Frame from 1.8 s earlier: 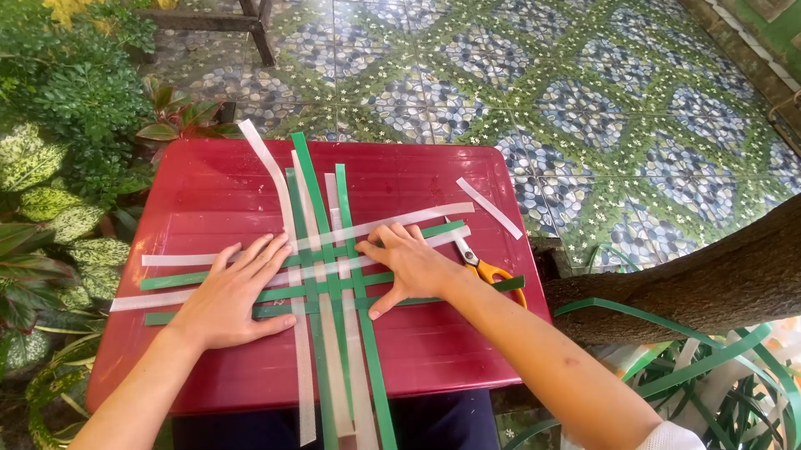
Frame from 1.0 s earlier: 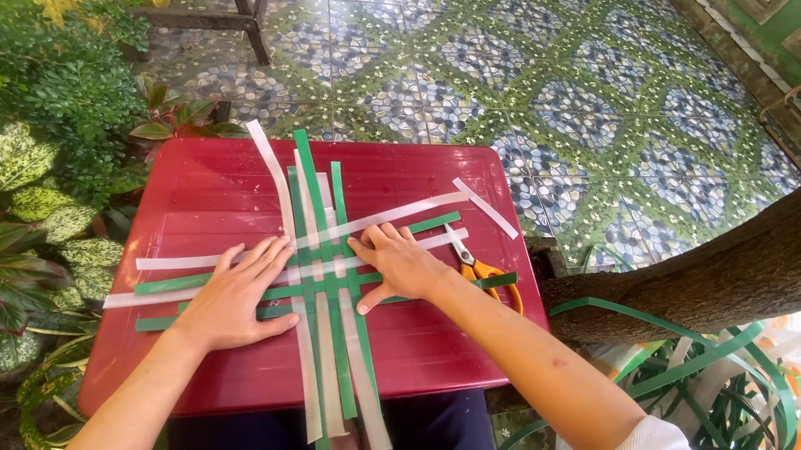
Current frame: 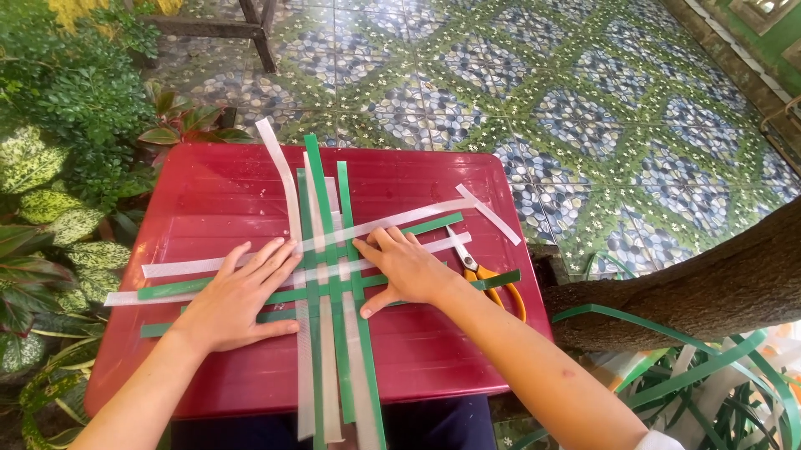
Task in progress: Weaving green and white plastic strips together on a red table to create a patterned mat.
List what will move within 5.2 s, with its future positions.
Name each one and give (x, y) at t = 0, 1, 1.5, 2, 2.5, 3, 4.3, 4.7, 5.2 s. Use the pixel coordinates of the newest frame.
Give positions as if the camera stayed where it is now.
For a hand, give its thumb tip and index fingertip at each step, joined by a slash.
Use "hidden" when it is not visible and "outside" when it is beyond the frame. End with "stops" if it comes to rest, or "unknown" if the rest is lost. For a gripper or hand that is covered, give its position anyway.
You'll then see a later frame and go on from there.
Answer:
woven mat of green and white strips: (327, 275) (326, 275) (326, 277) (326, 278) (325, 274) (300, 271) stops
long white plastic strip: (318, 241) (318, 241) (317, 245) (318, 248) (317, 242) (285, 240) stops
left hand: (303, 331)/(301, 259) (304, 319)/(301, 261) (304, 318)/(302, 261) (303, 319)/(299, 261) (302, 318)/(300, 259) (260, 311)/(266, 252) (334, 283)/(310, 236) (335, 282)/(309, 235) (335, 282)/(315, 241)
right hand: (359, 320)/(357, 245) (352, 276)/(360, 242) (356, 253)/(355, 234) (359, 254)/(356, 242) (377, 239)/(362, 221) (433, 230)/(423, 214) (369, 226)/(389, 231) (343, 162)/(335, 193) (332, 199)/(332, 191)

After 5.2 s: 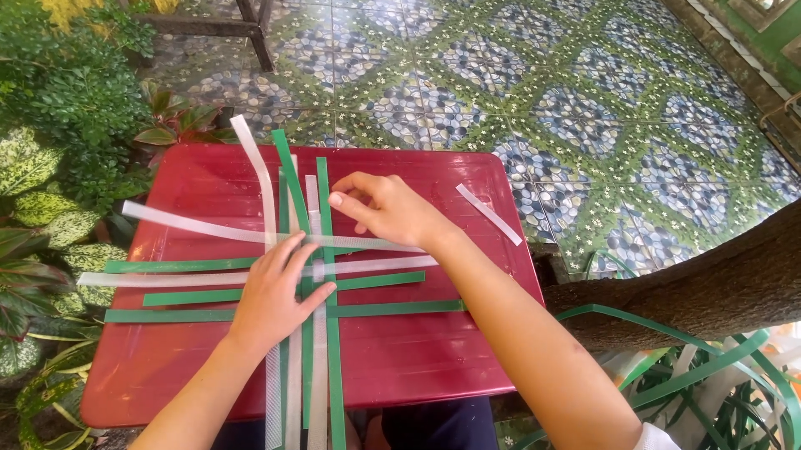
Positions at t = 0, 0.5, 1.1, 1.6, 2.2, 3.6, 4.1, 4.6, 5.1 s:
left hand: (336, 285)/(316, 244) (337, 285)/(317, 245) (341, 291)/(322, 247) (338, 291)/(321, 247) (337, 293)/(318, 243) (342, 293)/(293, 221) (343, 293)/(291, 222) (322, 273)/(309, 235) (325, 276)/(314, 242)
right hand: (333, 202)/(333, 193) (386, 244)/(386, 232) (382, 274)/(386, 255) (364, 242)/(375, 238) (371, 261)/(387, 234) (361, 247)/(345, 234) (363, 246)/(346, 234) (367, 279)/(364, 271) (384, 309)/(386, 294)

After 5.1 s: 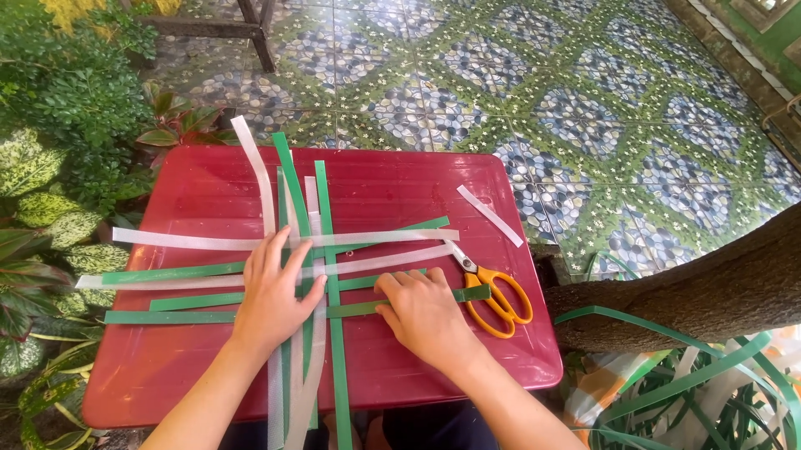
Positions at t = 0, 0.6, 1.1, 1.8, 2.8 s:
woven mat of green and white strips: (298, 274) (297, 273) (288, 261) (286, 261) (282, 249)
long white plastic strip: (285, 243) (285, 241) (269, 230) (268, 230) (266, 215)
left hand: (323, 278)/(312, 244) (291, 265)/(292, 245) (241, 331)/(240, 302) (278, 349)/(277, 313) (235, 344)/(244, 303)
right hand: (382, 311)/(384, 297) (334, 406)/(339, 351) (330, 369)/(327, 324) (287, 334)/(281, 287) (501, 385)/(468, 366)

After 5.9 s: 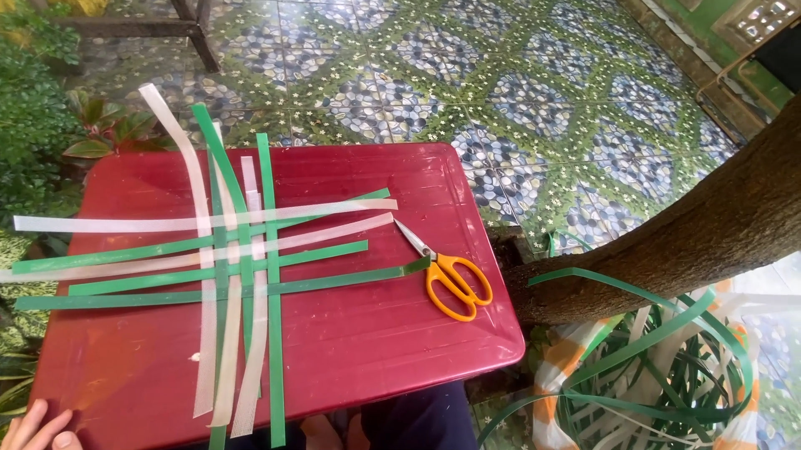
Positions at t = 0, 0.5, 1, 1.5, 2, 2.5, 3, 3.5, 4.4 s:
long green plastic strip: (642, 340) (642, 340) (642, 340) (642, 340) (642, 340) (642, 340) (651, 345) (622, 305) (675, 372)
left hand: (55, 427)/(66, 410) (68, 425)/(69, 411) (66, 426)/(68, 407) (64, 426)/(69, 409) (44, 434)/(44, 413) unknown

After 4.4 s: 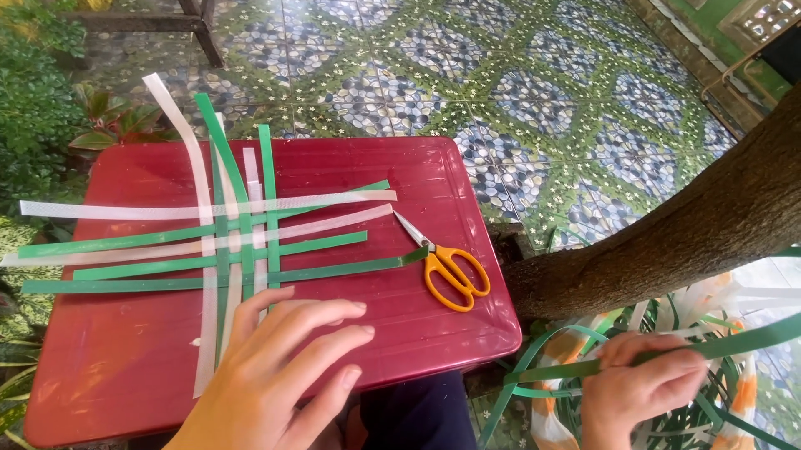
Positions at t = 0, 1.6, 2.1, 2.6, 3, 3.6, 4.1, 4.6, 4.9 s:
long green plastic strip: (663, 355) (689, 322) (763, 426) (530, 284) (431, 372) (372, 366) (367, 391) (367, 381) (373, 413)
right hand: (700, 369)/(651, 351) (692, 329)/(670, 319) (796, 329)/(800, 374) (542, 305)/(539, 327) (453, 413)/(433, 377) (609, 322)/(603, 357) (551, 288)/(553, 326) (493, 329)/(493, 280) (375, 428)/(383, 393)

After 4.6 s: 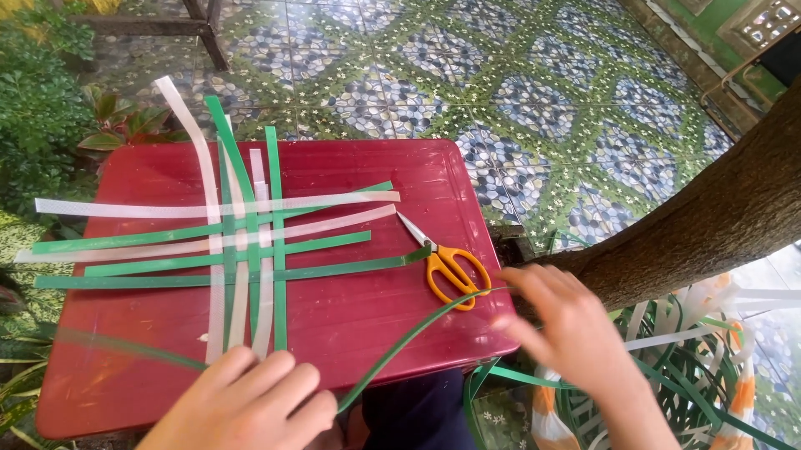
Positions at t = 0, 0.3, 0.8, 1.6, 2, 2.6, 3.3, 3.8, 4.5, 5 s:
long green plastic strip: (373, 373) (381, 400) (370, 368) (349, 348) (325, 323) (348, 335) (334, 334) (352, 337) (343, 275) (354, 294)
orange-handled scissors: (441, 255) (441, 255) (441, 255) (441, 255) (441, 255) (441, 255) (441, 255) (458, 241) (402, 423) (421, 385)
left hand: (326, 402)/(297, 416) (343, 385)/(325, 413) (330, 398)/(329, 351) (346, 340)/(320, 329) (322, 332)/(299, 307) (303, 362)/(294, 361) (292, 354)/(260, 364) (328, 343)/(281, 364) (325, 269)/(296, 305) (336, 284)/(286, 328)
right hand: (495, 322)/(495, 276) (383, 412)/(390, 380) (386, 376)/(398, 365) (305, 407)/(369, 328) (305, 417)/(326, 299) (394, 318)/(404, 312) (466, 259)/(472, 267) (457, 267)/(472, 270) (414, 432)/(431, 410) (442, 426)/(423, 387)

